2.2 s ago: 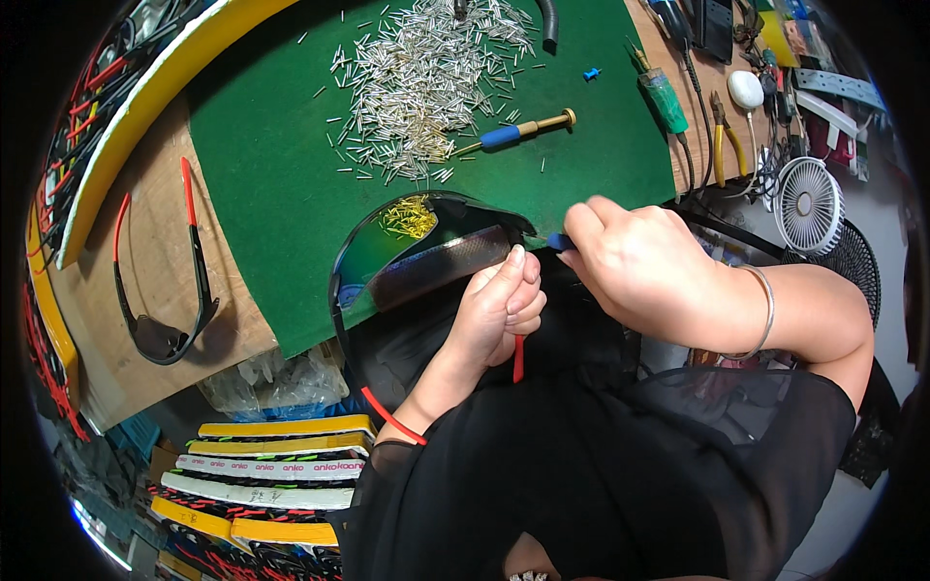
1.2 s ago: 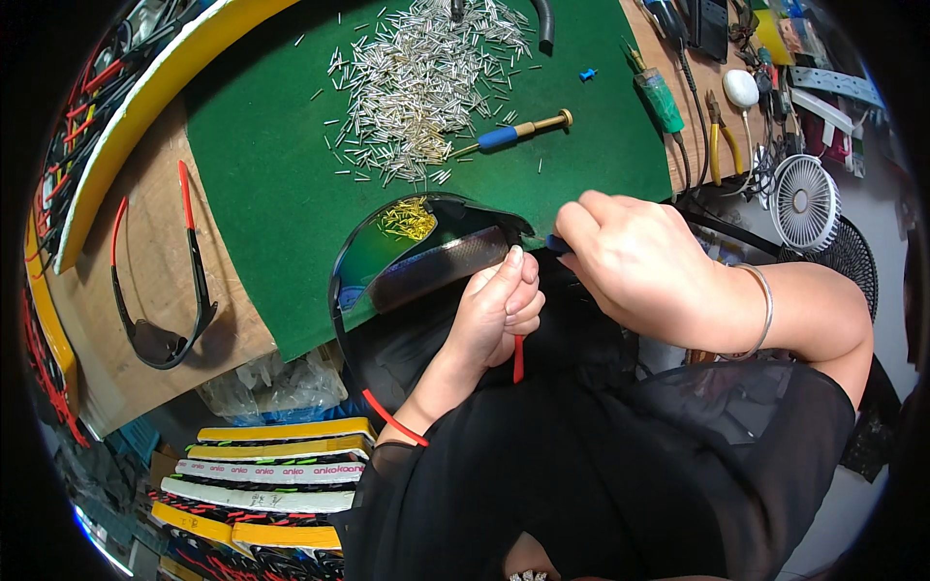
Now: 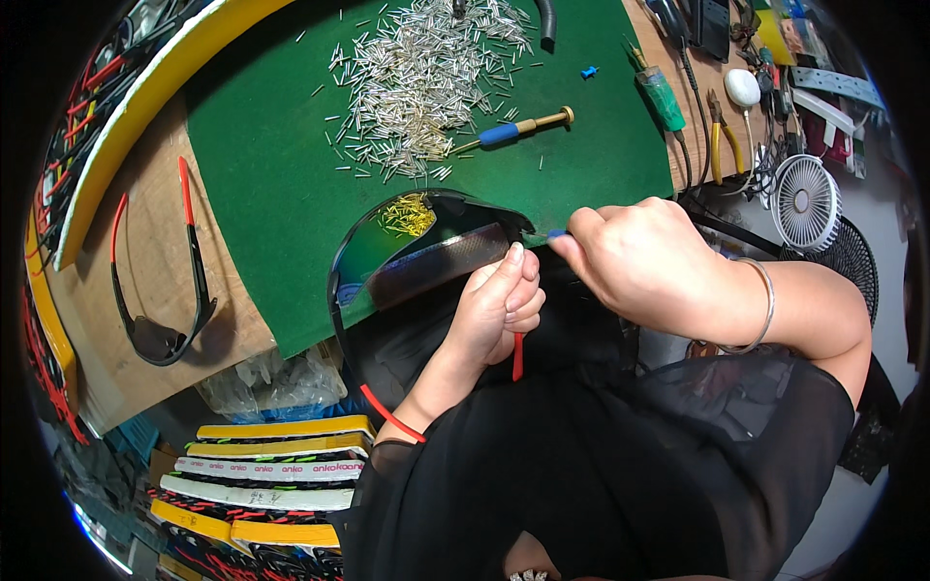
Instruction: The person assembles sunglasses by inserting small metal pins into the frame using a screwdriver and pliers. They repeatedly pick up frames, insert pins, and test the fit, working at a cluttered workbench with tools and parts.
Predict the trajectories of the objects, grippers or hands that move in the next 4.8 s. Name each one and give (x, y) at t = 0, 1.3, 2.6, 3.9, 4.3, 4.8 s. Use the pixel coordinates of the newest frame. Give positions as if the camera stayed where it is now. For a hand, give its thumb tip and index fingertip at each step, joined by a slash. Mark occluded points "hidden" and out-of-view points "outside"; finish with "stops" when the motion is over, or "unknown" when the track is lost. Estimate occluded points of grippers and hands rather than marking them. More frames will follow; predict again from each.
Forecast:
mirrored sunglasses with red temple tips: hidden (407, 229) (384, 234) (386, 175) (420, 193) (364, 239)
blue and brass screwdriver: (558, 235) (568, 238) outside (556, 8) stops
yellow-handled pliers: (721, 135) (721, 135) (721, 135) (609, 195) (601, 145) (652, 167)
right hand: (593, 258)/(599, 234) (586, 248)/(592, 225) (552, 7)/outside (526, 194)/(591, 130) (526, 163)/(543, 127) (584, 212)/(590, 142)

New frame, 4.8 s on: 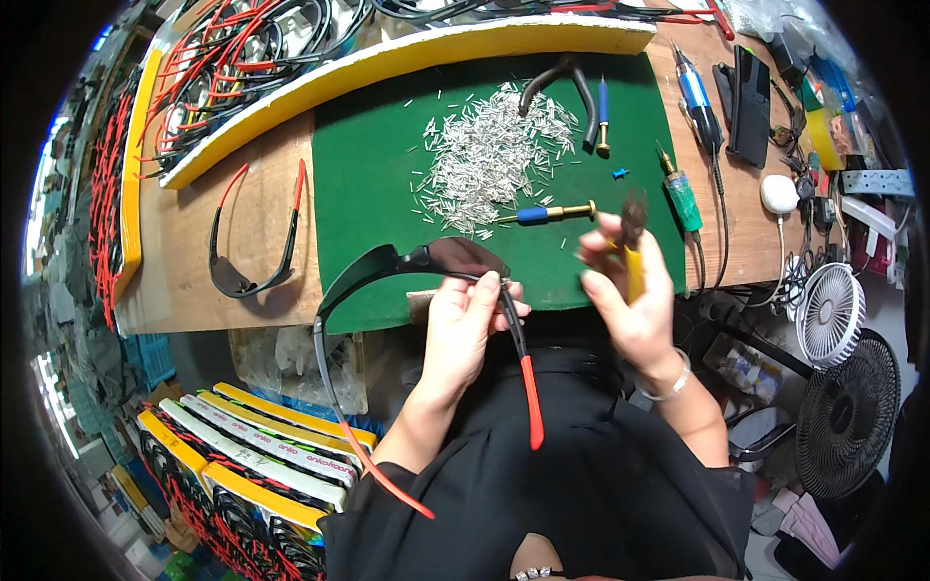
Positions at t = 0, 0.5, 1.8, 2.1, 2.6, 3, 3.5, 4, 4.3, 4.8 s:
mirrored sunglasses with red temple tips: (417, 264) (420, 295) (449, 324) (494, 362) (456, 309) (479, 348) (495, 345) (501, 358) (504, 359) (463, 311)
yellow-handled pliers: (632, 250) (539, 330) (557, 354) (569, 358) (561, 349) (568, 352) (572, 357) (577, 360) (578, 362) (562, 358)
left hand: (492, 277)/(499, 276) (483, 289)/(483, 283) (499, 319)/(502, 312) (499, 338)/(504, 312) (503, 320)/(505, 303) (500, 329)/(500, 309) (505, 352)/(506, 306) (504, 354)/(500, 314) (498, 354)/(498, 317) (501, 321)/(502, 319)
right hand: (579, 283)/(596, 228) (542, 346)/(539, 312) (562, 370)/(555, 342) (560, 369)/(555, 348) (565, 364)/(561, 341) (565, 368)/(561, 348) (567, 373)/(562, 351) stops

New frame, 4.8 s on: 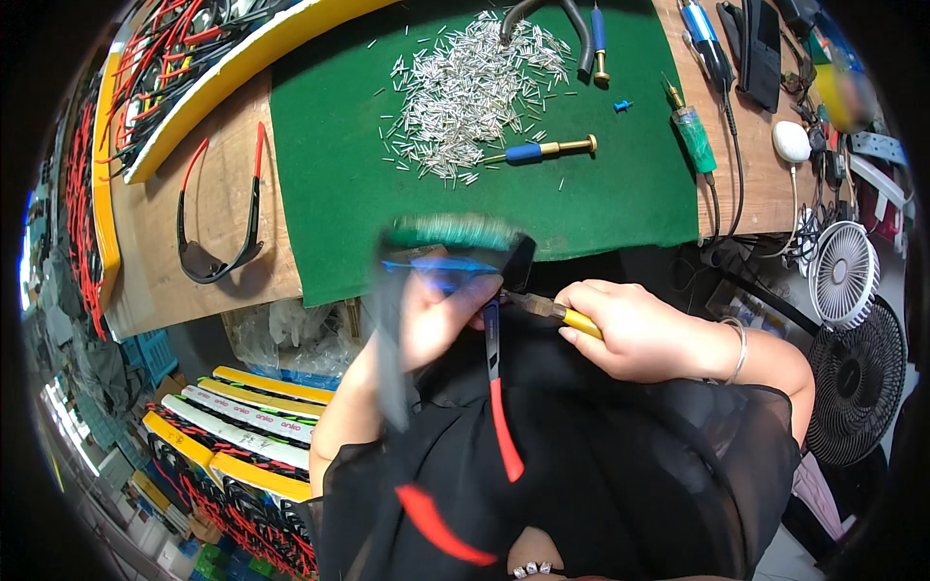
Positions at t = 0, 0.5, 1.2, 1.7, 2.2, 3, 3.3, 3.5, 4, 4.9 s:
mirrored sunglasses with red temple tips: (450, 269) (483, 311) (489, 336) (442, 196) (478, 317) (475, 335) (480, 333) (484, 333) (440, 209) (479, 338)
left hand: (495, 277)/(496, 274) (481, 283)/(496, 255) (497, 311)/(492, 284) (497, 274)/(501, 279) (476, 270)/(488, 264) (494, 337)/(479, 266) (497, 323)/(488, 273) (497, 322)/(487, 274) (497, 275)/(504, 274) (490, 285)/(499, 277)
right hand: (568, 334)/(569, 314) (572, 334)/(568, 308) (574, 331)/(569, 304) (580, 318)/(577, 295) (569, 333)/(563, 304) (567, 336)/(561, 306) (569, 332)/(564, 307) (570, 333)/(567, 312) (586, 321)/(577, 295) (578, 327)/(572, 299)

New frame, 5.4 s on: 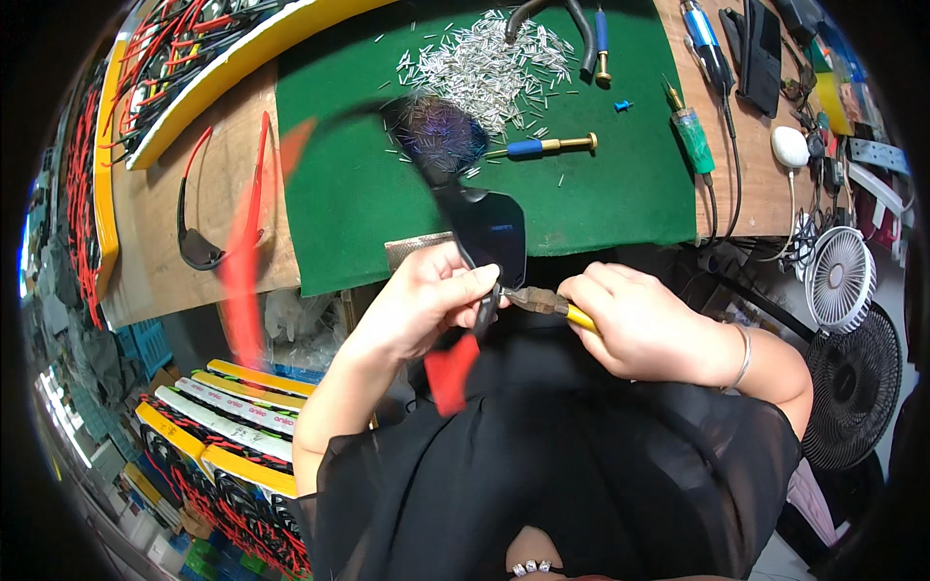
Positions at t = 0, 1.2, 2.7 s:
mirrored sunglasses with red temple tips: (450, 182) (483, 329) (419, 299)
left hand: (494, 268)/(501, 271) (495, 270)/(497, 253) (473, 265)/(477, 250)

